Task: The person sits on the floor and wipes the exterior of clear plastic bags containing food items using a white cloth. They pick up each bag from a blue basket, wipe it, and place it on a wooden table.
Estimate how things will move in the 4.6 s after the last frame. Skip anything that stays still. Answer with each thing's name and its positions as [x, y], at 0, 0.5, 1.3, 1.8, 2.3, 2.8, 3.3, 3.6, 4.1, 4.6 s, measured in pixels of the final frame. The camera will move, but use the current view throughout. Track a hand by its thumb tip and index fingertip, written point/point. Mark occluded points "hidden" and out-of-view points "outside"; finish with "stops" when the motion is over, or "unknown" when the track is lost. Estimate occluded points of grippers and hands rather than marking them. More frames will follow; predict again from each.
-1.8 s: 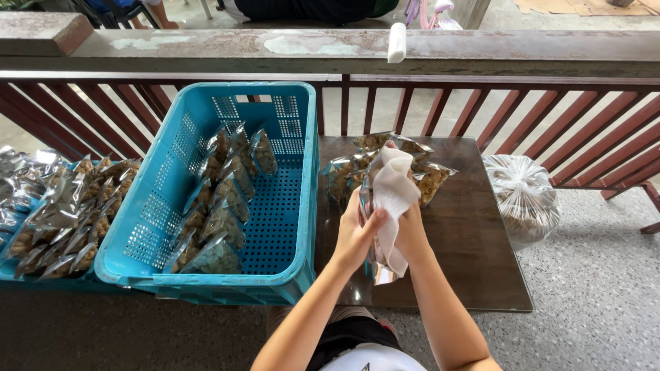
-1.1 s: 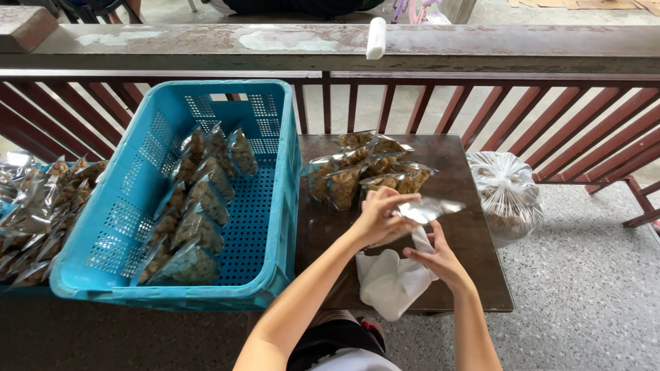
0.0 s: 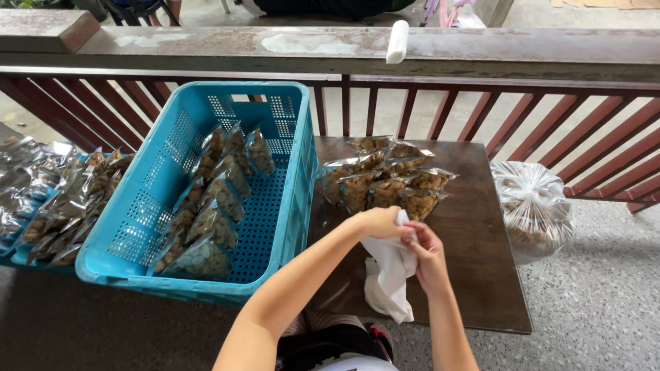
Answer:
white cloth: [390, 268] [349, 222] [306, 240] [304, 218] [330, 224] [364, 234] [381, 238] [372, 238] [366, 234] [392, 237]
clear foil-backed snack bag: [213, 227] [213, 227] [198, 224] [189, 223] [204, 168] [315, 224] [339, 233] [322, 254] [308, 254] [308, 256]
left hand: [412, 233]/[398, 213] [340, 181]/[355, 168] [240, 197]/[220, 187] [222, 217]/[201, 210] [175, 153]/[172, 155] [339, 164]/[326, 144] [343, 198]/[339, 195] [314, 205]/[307, 202] [301, 203]/[293, 205] [305, 206]/[297, 207]
right hand: [407, 241]/[407, 222] [358, 222]/[347, 215] [323, 203]/[310, 203] [305, 205]/[299, 199] [334, 190]/[328, 184] [362, 182]/[354, 176] [386, 204]/[374, 199] [370, 201]/[351, 202] [344, 222]/[339, 199] [363, 225]/[375, 203]

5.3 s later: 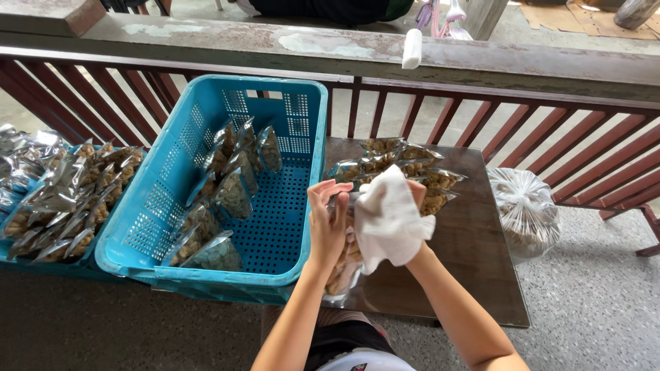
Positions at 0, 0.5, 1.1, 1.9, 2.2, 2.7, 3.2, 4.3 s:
white cloth: [392, 220] [410, 240] [406, 239] [409, 246] [409, 240] [427, 222] [384, 264] [387, 243]
clear foil-backed snack bag: [349, 247] [357, 267] [372, 259] [362, 272] [361, 266] [358, 261] [348, 290] [385, 195]
left hand: [348, 192]/[336, 180] [372, 207]/[382, 205] [379, 216]/[387, 205] [377, 209]/[387, 205] [374, 206]/[384, 201] [366, 215]/[367, 214] [371, 222]/[375, 219] [371, 200]/[382, 189]
right hand: [362, 214]/[372, 188] [374, 226]/[390, 197] [399, 224]/[406, 207] [391, 234]/[400, 215] [392, 226]/[398, 204] [400, 210]/[405, 192] [386, 238]/[378, 224] [383, 254]/[378, 233]

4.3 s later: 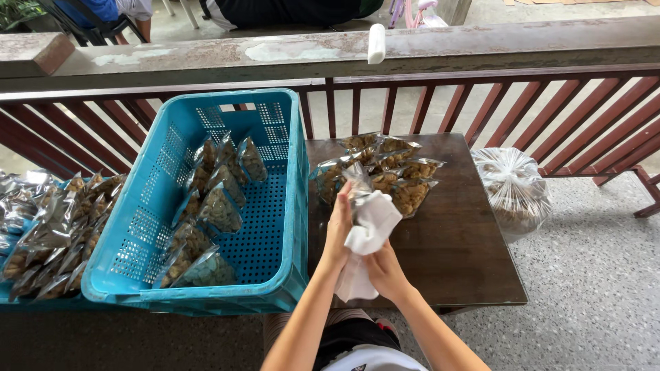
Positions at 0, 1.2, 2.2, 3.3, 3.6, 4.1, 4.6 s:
white cloth: [367, 237] [332, 215] [369, 238] [376, 247] [376, 260] [376, 260] [379, 254]
clear foil-backed snack bag: [357, 191] [322, 184] [329, 180] [377, 190] [383, 216] [365, 194] [353, 193]
left hand: [341, 198]/[354, 185] [320, 215]/[325, 189] [297, 184]/[323, 174] [361, 183]/[359, 176] [380, 219]/[389, 204] [351, 190]/[350, 180] [365, 226]/[364, 230]
right hand: [363, 249]/[356, 229] [333, 234]/[356, 192] [387, 223]/[373, 212] [374, 248]/[395, 223] [374, 241]/[386, 222] [349, 204]/[376, 192] [387, 227]/[380, 222]

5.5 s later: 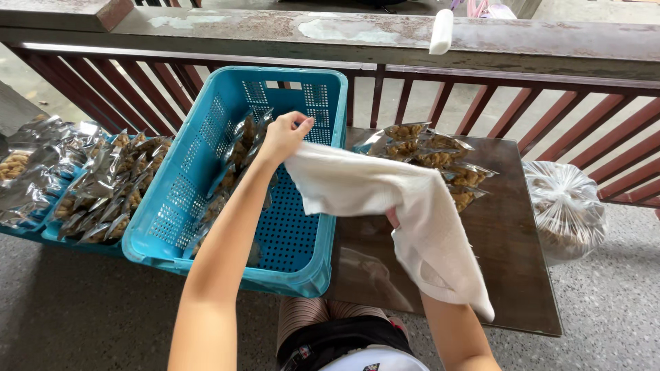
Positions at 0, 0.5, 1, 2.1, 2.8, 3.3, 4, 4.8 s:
white cloth: [407, 211] [398, 188] [394, 226] [478, 294] [471, 294] [449, 273] [440, 268] [425, 278]
clear foil-backed snack bag: [295, 146] [293, 147] [299, 172] [408, 277] [409, 279] [392, 268] [389, 287] [378, 291]
left hand: [312, 121]/[307, 122] [279, 136]/[281, 139] [247, 112]/[251, 112] [420, 226]/[410, 229] [430, 230]/[426, 225] [397, 222]/[396, 221] [399, 238]/[414, 227] [400, 238]/[409, 228]
right hand: [397, 192]/[395, 173] [409, 188]/[410, 175] [384, 188]/[390, 174] [454, 245]/[451, 240] [458, 247]/[458, 241] [425, 259]/[430, 238] [423, 257]/[426, 240] [413, 267]/[410, 250]

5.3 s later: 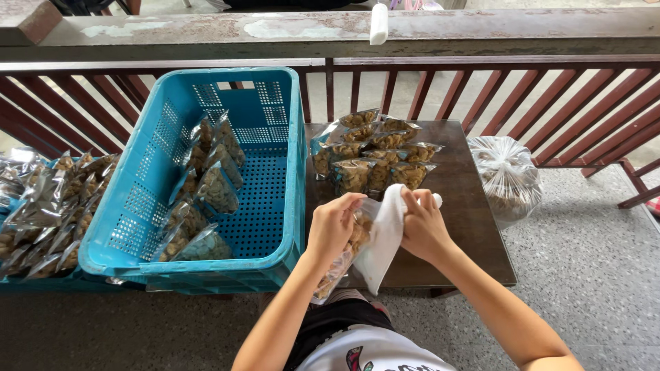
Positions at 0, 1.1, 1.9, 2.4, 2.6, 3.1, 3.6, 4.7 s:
white cloth: [384, 235] [386, 241] [402, 229] [368, 198] [380, 196] [382, 202] [374, 231] [386, 215]
clear foil-backed snack bag: [348, 247] [355, 263] [375, 227] [363, 230] [370, 235] [362, 206] [354, 166] [386, 172]
left hand: [355, 203]/[359, 196] [370, 208]/[378, 203] [350, 161]/[347, 158] [342, 185]/[361, 175] [374, 216]/[364, 193] [362, 197]/[370, 177] [342, 184]/[341, 165] [381, 191]/[370, 173]
right hand: [391, 233]/[404, 225] [392, 223]/[393, 218] [394, 218]/[378, 207] [360, 218]/[371, 180] [370, 200]/[364, 182] [364, 220]/[369, 194] [358, 237]/[373, 205] [377, 212]/[401, 183]

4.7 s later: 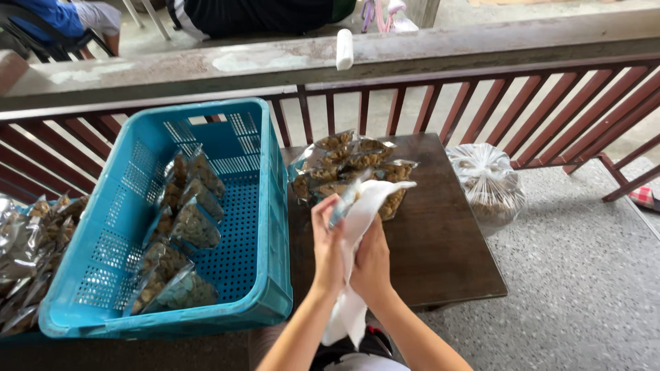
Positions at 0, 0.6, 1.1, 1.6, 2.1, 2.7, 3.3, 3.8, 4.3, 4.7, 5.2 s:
white cloth: [357, 242] [366, 293] [366, 293] [367, 263] [281, 250] [268, 277] [332, 222] [384, 251] [382, 258] [386, 243] [378, 257]
clear foil-backed snack bag: [348, 201] [375, 223] [360, 202] [355, 200] stops
clear foil-backed snack bag: [181, 291] [181, 291] [181, 291] [181, 291] [181, 291] [181, 291] [170, 229] [307, 254] [335, 270] [347, 285] [333, 275]
left hand: [345, 222]/[335, 202] [366, 213]/[372, 202] [342, 200]/[333, 192] [357, 215]/[360, 216] [174, 179]/[180, 177] [167, 237]/[161, 236] [147, 224]/[145, 227] [301, 202]/[296, 203] [356, 215]/[348, 214] [357, 234]/[353, 227] [330, 220]/[330, 218]
right hand: [346, 242]/[367, 209] [366, 246]/[378, 218] [354, 212]/[378, 194] [391, 231]/[373, 222] [349, 207]/[322, 215] [245, 260]/[253, 253] [352, 189]/[343, 175] [392, 218]/[388, 201] [374, 242]/[396, 211] [376, 226]/[388, 220] [364, 253]/[369, 221]

